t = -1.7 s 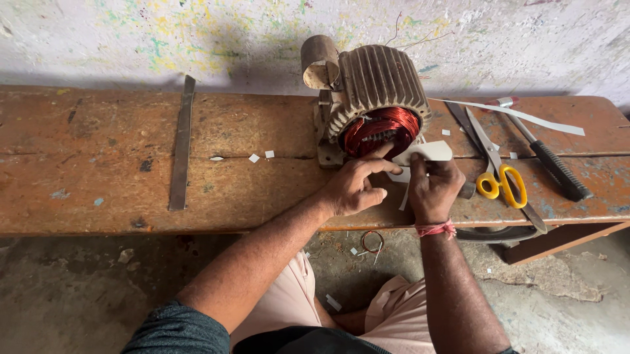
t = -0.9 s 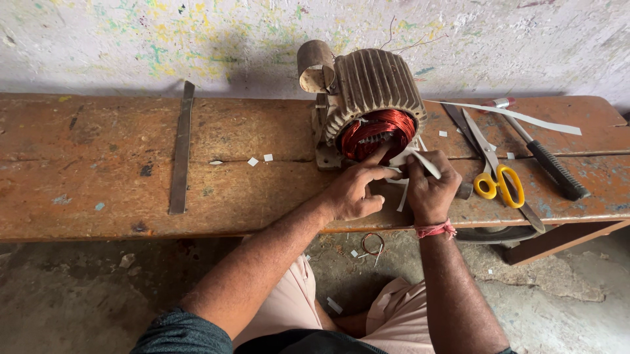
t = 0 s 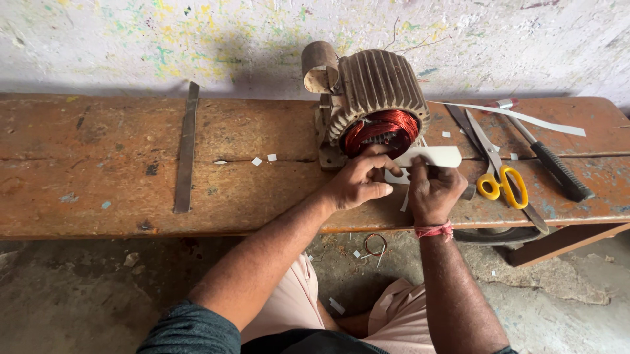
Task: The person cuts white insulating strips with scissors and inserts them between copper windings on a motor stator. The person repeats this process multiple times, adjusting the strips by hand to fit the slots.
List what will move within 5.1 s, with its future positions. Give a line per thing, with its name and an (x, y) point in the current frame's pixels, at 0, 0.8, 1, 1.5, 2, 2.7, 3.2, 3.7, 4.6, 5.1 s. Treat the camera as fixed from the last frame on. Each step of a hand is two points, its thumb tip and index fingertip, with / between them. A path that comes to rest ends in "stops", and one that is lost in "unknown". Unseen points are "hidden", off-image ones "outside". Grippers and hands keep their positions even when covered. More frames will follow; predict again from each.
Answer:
white insulating strip with rounded end: (431, 156) (418, 157) (426, 155) (427, 156) (424, 157) (439, 163) (435, 161) (438, 161) (418, 154) (396, 136)
right hand: (419, 154)/(417, 154) (412, 155)/(413, 157) (409, 155)/(410, 153) (410, 154)/(409, 150) (412, 155)/(411, 154) (417, 163)/(417, 157) (408, 153)/(412, 149) (411, 160)/(415, 154) (408, 151)/(409, 152) (403, 148)/(411, 150)

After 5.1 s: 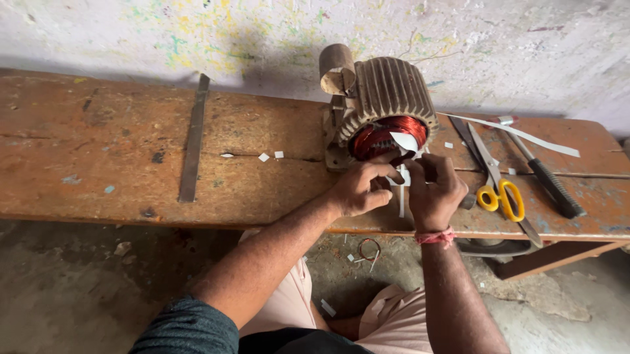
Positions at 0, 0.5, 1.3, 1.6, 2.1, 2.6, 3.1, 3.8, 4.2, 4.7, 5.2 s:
white insulating strip with rounded end: (406, 143) (402, 138) (413, 146) (406, 141) (411, 141) (404, 139) (409, 140) (408, 136) (408, 112) (408, 81) (408, 48)
left hand: (384, 195)/(399, 180) (396, 176)/(401, 166) (406, 157)/(411, 148) (398, 140)/(391, 137) (400, 150)/(391, 149) (396, 142)/(387, 138) (403, 137)/(386, 133) (402, 131)/(388, 130) (410, 135)/(394, 121) (418, 127)/(399, 117) (393, 122)/(402, 83)
right hand: (412, 155)/(420, 158) (414, 155)/(425, 155) (421, 159)/(425, 156) (420, 158)/(424, 157) (420, 156)/(426, 156) (419, 152)/(427, 154) (416, 151)/(437, 150) (414, 145)/(439, 122) (415, 149)/(434, 122) (411, 148)/(433, 126) (397, 144)/(429, 137)

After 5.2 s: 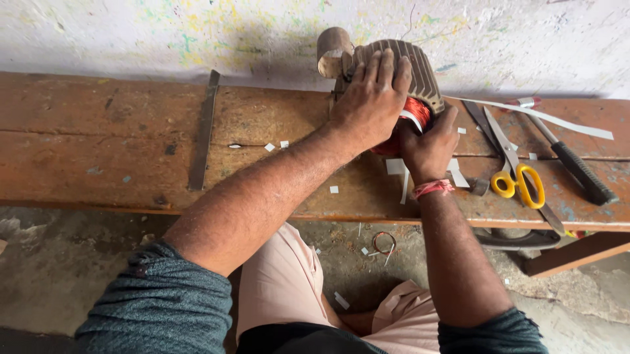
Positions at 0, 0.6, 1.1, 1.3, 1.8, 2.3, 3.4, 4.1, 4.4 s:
motor stator with copper windings: (390, 94) (387, 60) (392, 52) (391, 56) (392, 51) (394, 47) stops
white insulating strip with rounded end: (411, 118) (411, 118) (411, 118) (411, 118) (411, 118) (409, 3) outside (410, 6) (411, 5)
left hand: (396, 98)/(401, 56) (385, 48)/(391, 6) (406, 21)/outside (405, 15)/(399, 13) (399, 0)/outside outside (385, 46)/(378, 28) (399, 54)/(381, 24) (417, 94)/(380, 10)
right hand: (403, 123)/(436, 113) (399, 72)/(430, 64) (408, 63)/(427, 60) (408, 64)/(427, 61) (405, 54)/(432, 49) (412, 22)/(416, 10) (421, 9)/(416, 3) (433, 31)/(422, 15) (430, 38)/(425, 20)

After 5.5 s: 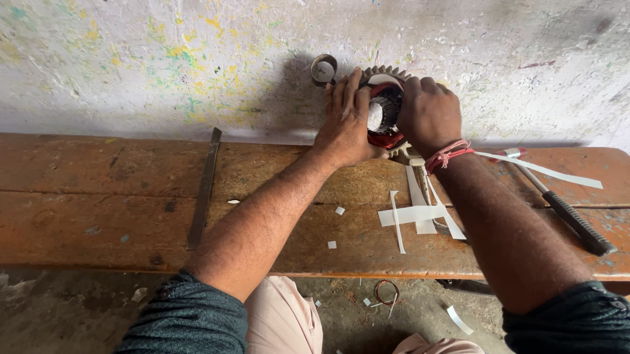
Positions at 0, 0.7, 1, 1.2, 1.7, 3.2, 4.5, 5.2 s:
white insulating strip with rounded end: (386, 80) (399, 71) (396, 65) (390, 73) (388, 78) (423, 110) (421, 118) (424, 106)
left hand: (387, 156)/(365, 87) (386, 157)/(366, 88) (388, 156)/(369, 87) (388, 155)/(367, 86) (388, 155)/(366, 92) (386, 101)/(419, 90) (399, 104)/(417, 83) (420, 97)/(419, 93)
right hand: (409, 92)/(413, 95) (417, 78)/(423, 87) (428, 60)/(419, 57) (411, 61)/(401, 55) (409, 60)/(398, 67) (426, 119)/(428, 119) (420, 136)/(435, 131) (374, 166)/(412, 126)

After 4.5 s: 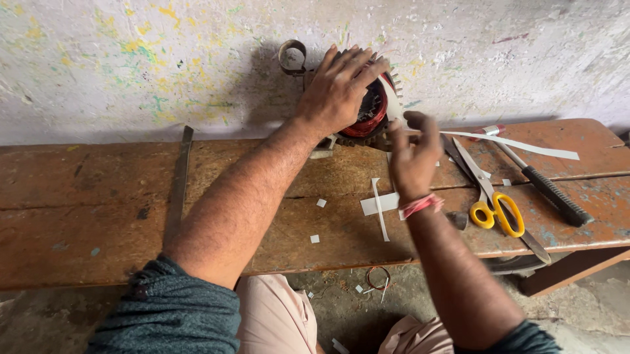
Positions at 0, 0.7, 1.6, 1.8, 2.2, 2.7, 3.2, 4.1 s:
white insulating strip with rounded end: (392, 100) (395, 87) (395, 90) (393, 95) (394, 89) (396, 82) stops
left hand: (368, 88)/(384, 65) (389, 78)/(388, 74) (385, 79)/(388, 77) (383, 79)/(388, 79) (383, 78)/(387, 75) (378, 67)/(382, 68) (383, 80)/(384, 77) (382, 63)/(380, 64)
right hand: (392, 120)/(407, 113) (349, 154)/(383, 109) (355, 146)/(390, 107) (352, 155)/(388, 106) (358, 157)/(389, 107) (359, 159)/(386, 106) (359, 158)/(384, 103) (366, 118)/(389, 119)

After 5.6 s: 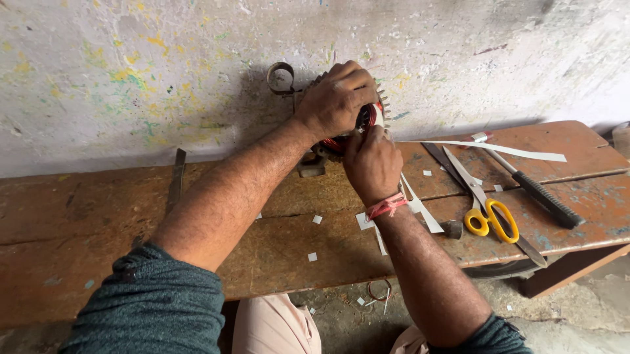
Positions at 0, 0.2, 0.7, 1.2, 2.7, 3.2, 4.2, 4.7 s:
motor stator with copper windings: (344, 116) (343, 116) (342, 117) (345, 118) (346, 116) (345, 116) (342, 115) (351, 138)
left hand: (374, 101)/(372, 103) (370, 96)/(374, 100) (369, 98)/(371, 97) (371, 101)/(375, 99) (335, 103)/(345, 81) (334, 104)/(342, 82) (334, 100)/(341, 80) (361, 124)/(363, 80)
right hand: (356, 129)/(370, 138) (375, 132)/(382, 136) (379, 131)/(380, 119) (380, 134)/(379, 129) (383, 124)/(404, 108) (379, 98)/(378, 106) (378, 99)/(378, 110) (389, 136)/(388, 133)

